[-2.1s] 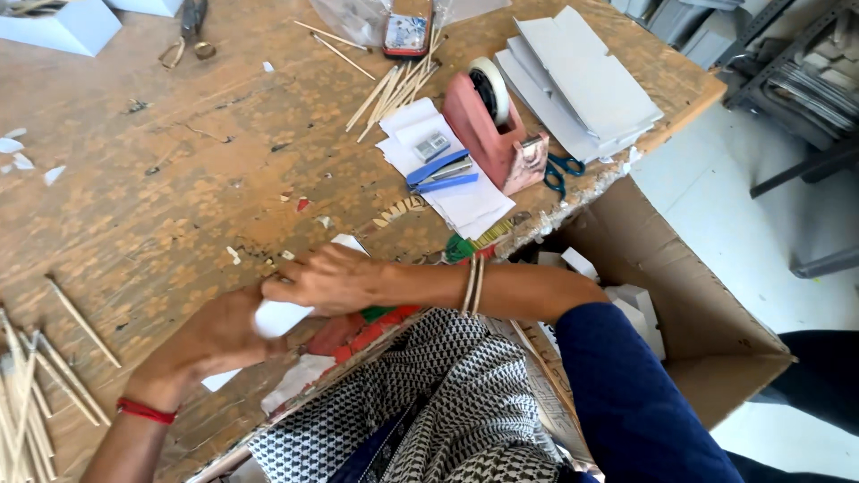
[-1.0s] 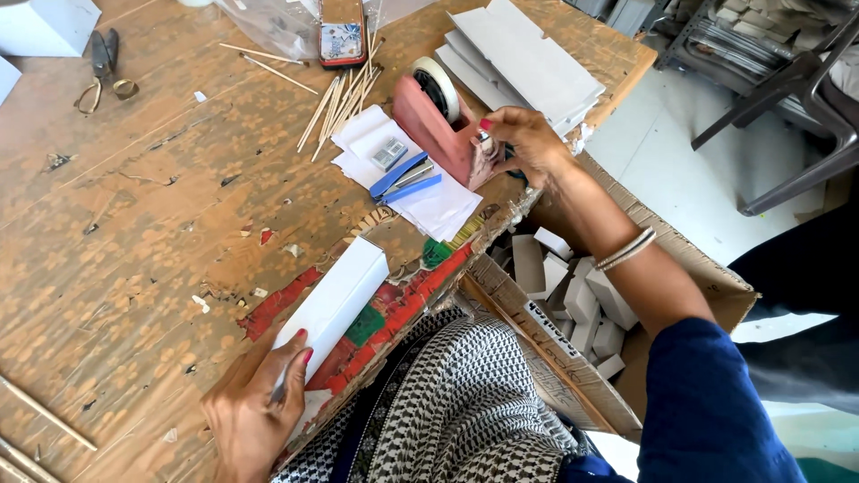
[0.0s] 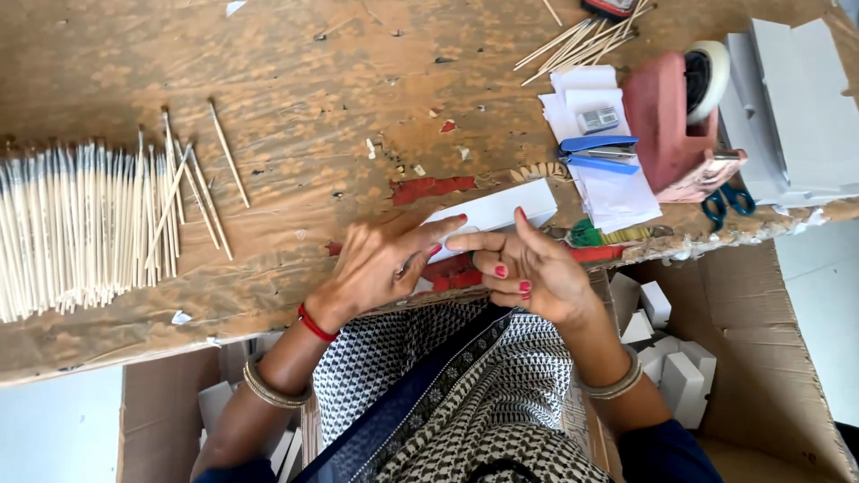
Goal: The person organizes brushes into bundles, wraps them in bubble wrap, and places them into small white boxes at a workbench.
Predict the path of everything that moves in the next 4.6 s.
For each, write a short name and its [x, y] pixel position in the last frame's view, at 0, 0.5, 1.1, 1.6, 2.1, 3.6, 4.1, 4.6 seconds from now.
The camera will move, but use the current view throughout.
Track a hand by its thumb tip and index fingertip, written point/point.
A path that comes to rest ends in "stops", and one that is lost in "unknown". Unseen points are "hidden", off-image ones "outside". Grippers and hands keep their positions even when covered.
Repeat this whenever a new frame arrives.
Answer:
closed white cardboard box: [481, 220] [466, 220] [421, 199] [428, 187] [442, 200] [466, 216] stops
left hand: [427, 250]/[457, 222] [406, 271]/[446, 255] [420, 195]/[417, 177] [425, 179]/[420, 166] [444, 216]/[446, 190] [429, 250]/[444, 222] [420, 242]/[426, 227] [405, 239]/[427, 226]
right hand: [519, 207]/[455, 246] [546, 217]/[527, 224] [702, 163]/[712, 138] [724, 150]/[720, 152] [691, 217]/[642, 228] [748, 145]/[741, 139] [706, 157]/[708, 155] [698, 191]/[665, 207]

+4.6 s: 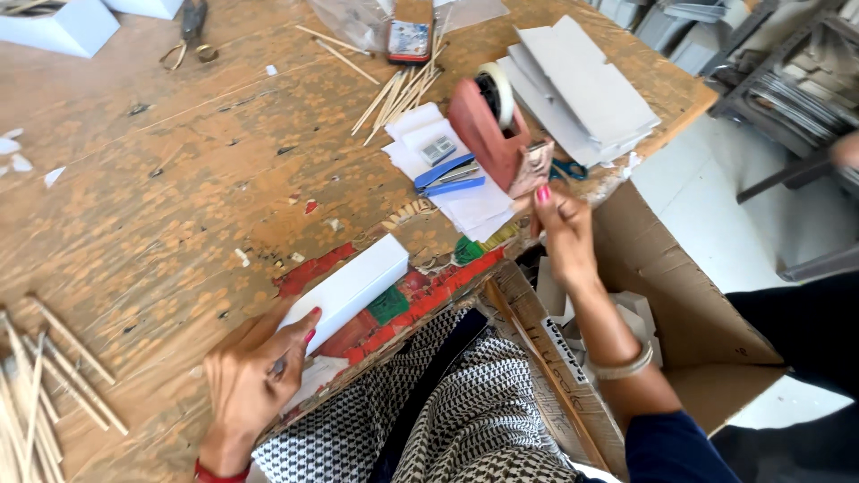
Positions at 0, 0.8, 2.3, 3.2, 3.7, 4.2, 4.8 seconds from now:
closed white cardboard box: [345, 294] [354, 290] [257, 303] [299, 334] [322, 316] [334, 352] [76, 147]
left hand: [297, 336]/[313, 316] [297, 348]/[323, 307] [253, 296]/[233, 288] [313, 368]/[285, 368] [310, 386]/[314, 364] outside [130, 205]/[51, 131]
right hand: [534, 198]/[518, 218] [383, 313]/[350, 343] [533, 150]/[529, 149] [400, 326]/[340, 375] [408, 310]/[335, 359] [354, 316]/[298, 342] [308, 334]/[293, 300]

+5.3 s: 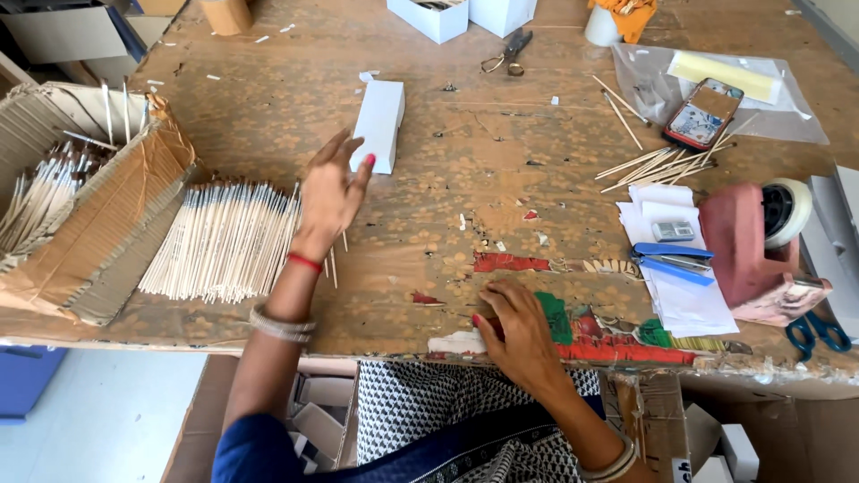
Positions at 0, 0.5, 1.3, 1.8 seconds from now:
left hand: [364, 161]/[355, 142] [265, 453]/[267, 450] outside outside

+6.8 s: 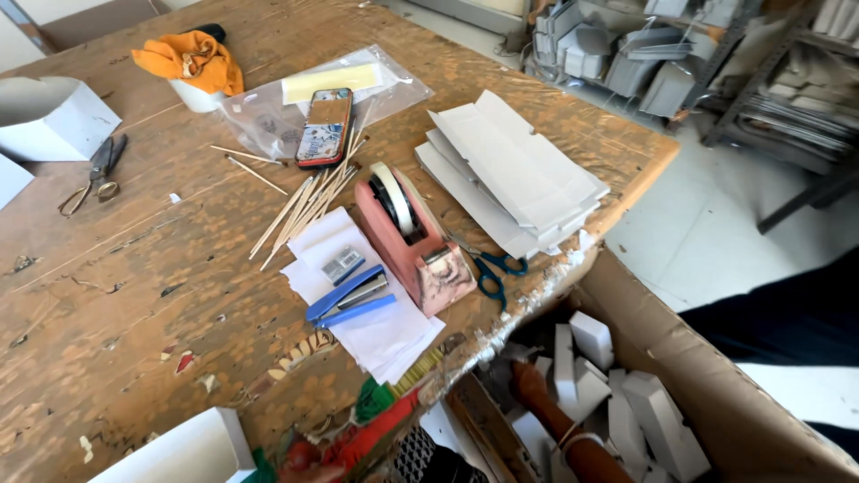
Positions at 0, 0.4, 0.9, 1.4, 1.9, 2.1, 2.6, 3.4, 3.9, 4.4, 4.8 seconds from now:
open white cardboard box tray: [181, 453] [181, 453] [181, 453] [181, 453] [181, 453] [181, 453] [181, 453] [187, 400] [189, 396] [188, 418] [175, 428]
bubble wrap sheet: hidden [528, 347] [564, 345] [535, 408] outside outside outside outside [124, 443] [131, 441] outside
left hand: outside/[344, 465] [337, 446]/[341, 424] [325, 432]/[328, 420] outside/[404, 430] outside/[261, 474] outside [98, 442]/[91, 438] [166, 460]/[153, 452] outside/[138, 455] [186, 481]/[182, 434] [268, 413]/[261, 386]
right hand: [513, 375]/[512, 370] [552, 335]/[566, 330] [586, 359]/[582, 356] [552, 420]/[536, 398] outside/[362, 461] [330, 441]/[323, 436] [241, 374]/[234, 375] [224, 436]/[218, 410] [267, 389]/[226, 379] outside [382, 292]/[379, 290]

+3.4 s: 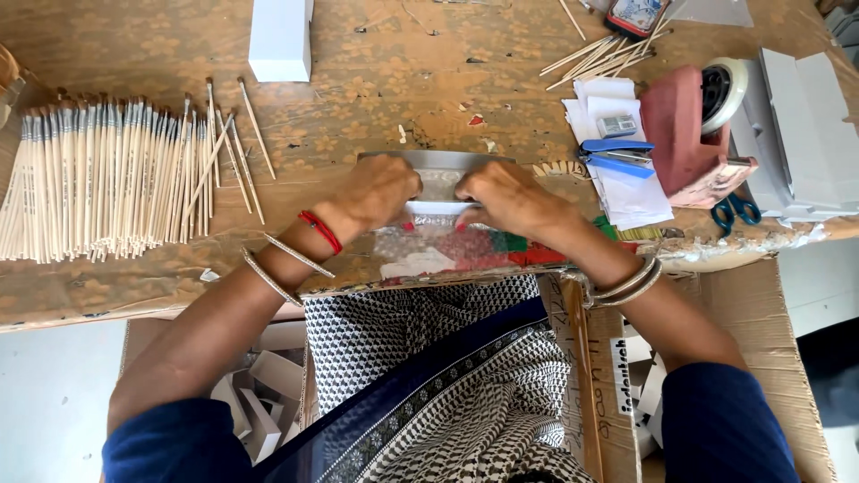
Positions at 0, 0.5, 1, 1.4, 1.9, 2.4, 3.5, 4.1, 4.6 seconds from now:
open white cardboard box tray: [436, 182] [430, 181] [423, 197] [403, 199] [403, 199] [403, 199] [442, 188] [462, 175] [455, 182]
bubble wrap sheet: [438, 221] [443, 184] [465, 184] [454, 197] [454, 197] hidden hidden hidden hidden
white paper slip: hidden hidden hidden [647, 202] [666, 192] [657, 181] [449, 184] [491, 166] [441, 178]
small grey packet: [616, 125] [616, 125] [616, 125] [616, 125] [616, 125] hidden hidden hidden [549, 83]
left hand: [410, 217]/[401, 206] [392, 227]/[403, 200] [440, 239]/[449, 204] [542, 226]/[546, 203] [602, 206]/[625, 186] [593, 179]/[583, 159] [387, 182]/[388, 182] [418, 200]/[430, 169] [415, 204]/[426, 177]
right hand: [462, 225]/[462, 204] [507, 210]/[477, 184] outside [624, 189]/[621, 186] [638, 153]/[641, 160] [606, 208]/[614, 163] [488, 186]/[485, 185] [599, 86]/[634, 76] [532, 110]/[539, 81]

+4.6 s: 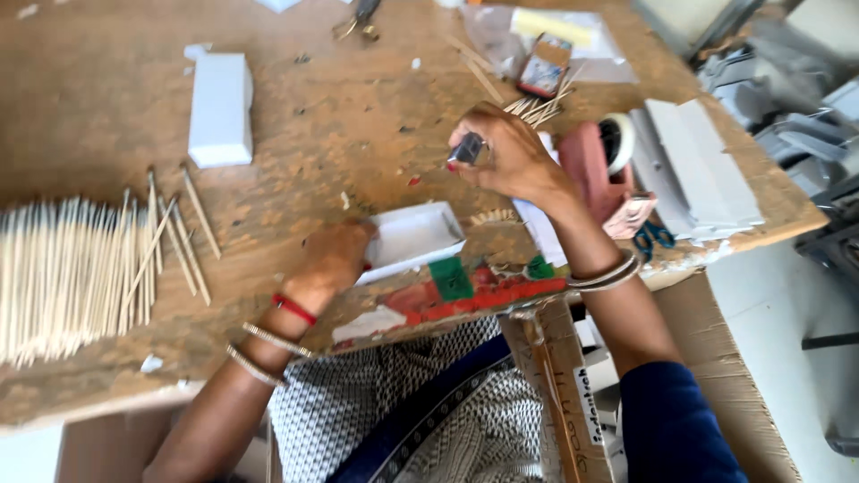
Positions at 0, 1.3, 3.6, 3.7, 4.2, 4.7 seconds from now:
small grey packet: [466, 149] [414, 231] stops
bundle of wooden paintbrushes: [150, 255] [108, 237] [586, 84] [576, 127] [463, 469] [456, 427]
left hand: [363, 264]/[372, 236] [118, 217]/[72, 200] unknown
right hand: [458, 169]/[461, 144] [455, 270]/[456, 271] [546, 95]/[550, 90] [537, 132]/[544, 123] [445, 451]/[439, 418] [446, 462]/[442, 447]

